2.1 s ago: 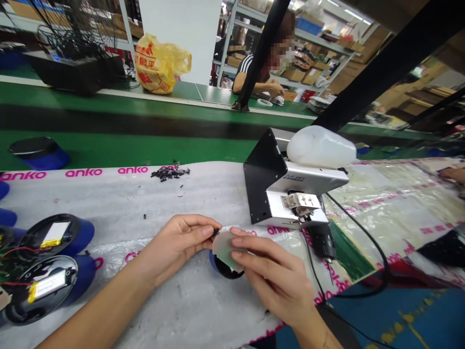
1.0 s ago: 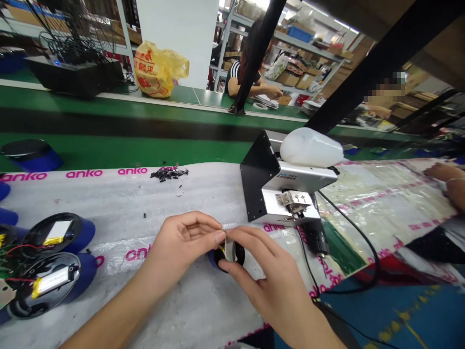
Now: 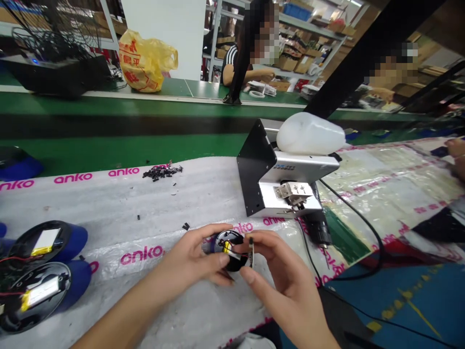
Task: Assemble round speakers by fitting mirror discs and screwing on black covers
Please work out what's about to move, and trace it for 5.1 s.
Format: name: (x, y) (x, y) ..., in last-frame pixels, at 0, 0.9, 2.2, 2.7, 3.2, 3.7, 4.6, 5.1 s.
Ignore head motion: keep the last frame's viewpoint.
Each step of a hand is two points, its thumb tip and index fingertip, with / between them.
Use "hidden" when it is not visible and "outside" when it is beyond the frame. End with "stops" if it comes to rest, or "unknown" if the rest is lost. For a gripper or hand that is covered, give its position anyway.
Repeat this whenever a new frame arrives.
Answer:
round blue speaker body: (226, 248) (224, 250) (225, 248) (228, 249) (232, 250) (226, 253) (219, 255) (216, 256)
silver mirror disc: (251, 252) (237, 252) (233, 247) (234, 248) (235, 248) (230, 253) hidden hidden
round black cover: hidden hidden hidden hidden outside (263, 265) (227, 256) (224, 257)
left hand: (235, 254)/(236, 229) (236, 244)/(239, 234) (243, 244)/(230, 230) unknown
right hand: (245, 264)/(247, 241) (240, 261)/(229, 239) (247, 269)/(241, 259) (330, 138)/(334, 136) (415, 212)/(413, 200) (253, 283)/(265, 240) (230, 281)/(215, 234) (227, 278)/(217, 234)

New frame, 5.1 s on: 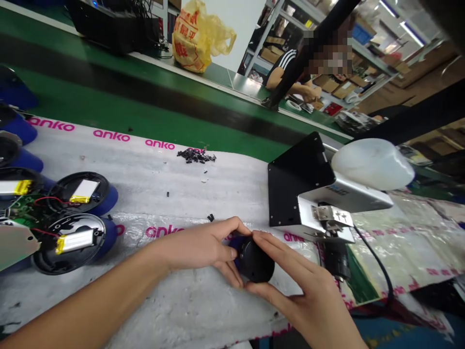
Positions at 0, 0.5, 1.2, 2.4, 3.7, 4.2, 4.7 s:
round blue speaker body: (247, 256) (261, 255) (281, 257) (266, 252) (268, 254) (262, 253) (267, 252)
round black cover: (256, 260) (261, 258) (267, 258) (266, 258) (262, 258) (265, 257) (267, 255)
black electric screwdriver: (336, 258) (336, 258) outside outside outside hidden hidden
left hand: (246, 254)/(256, 241) (262, 253)/(260, 251) (273, 252)/(252, 237) (272, 256)/(269, 249) (255, 278)/(263, 237) (266, 287)/(273, 243) (273, 282)/(273, 254)
right hand: (253, 281)/(256, 235) (295, 277)/(287, 240) unknown

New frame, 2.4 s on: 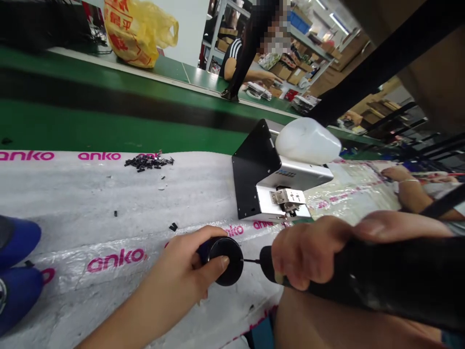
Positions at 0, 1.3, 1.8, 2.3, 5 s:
round blue speaker body: (218, 258) (220, 257) (215, 259) (216, 256) outside
black electric screwdriver: (371, 274) outside hidden hidden hidden
left hand: (233, 255)/(234, 247) (224, 280)/(230, 235) (231, 289)/(236, 240) (235, 283)/(236, 252) (27, 85)/(29, 96)

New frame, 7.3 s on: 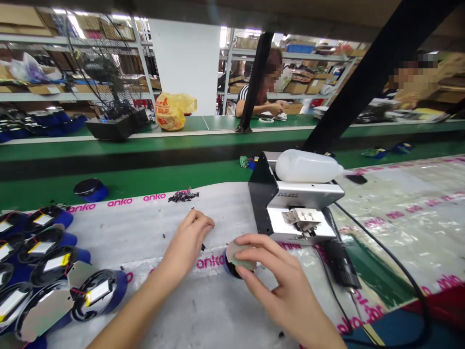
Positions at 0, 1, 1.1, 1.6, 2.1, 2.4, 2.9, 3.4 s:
silver mirror disc: (240, 255) (233, 252) (236, 254) (253, 259) (253, 279) (250, 289) (248, 269) (238, 267)
left hand: (209, 225)/(215, 229) (217, 240)/(227, 244) (220, 242)/(227, 241) (244, 281)/(244, 239) (242, 261)/(245, 246) (246, 257)/(244, 250) (247, 262)/(249, 254) (237, 256)/(245, 246)
right hand: (242, 263)/(236, 260) (235, 265)/(230, 250) (239, 265)/(231, 242) (253, 269)/(246, 243) (254, 291)/(249, 263) (255, 298)/(246, 267) (252, 281)/(238, 250) (248, 274)/(235, 265)

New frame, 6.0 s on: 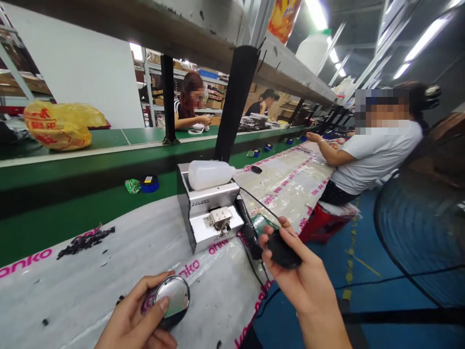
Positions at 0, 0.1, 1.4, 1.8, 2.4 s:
round blue speaker body: hidden (168, 303) (164, 312) (159, 313) (155, 318)
silver mirror disc: hidden (171, 299) (169, 309) (159, 316) hidden
round black cover: (283, 249) (269, 267) (190, 302) (166, 313) (162, 314)
right hand: (286, 230)/(281, 223) (278, 242)/(266, 230) (187, 337)/(180, 276) outside/(158, 284) (164, 341)/(151, 294)

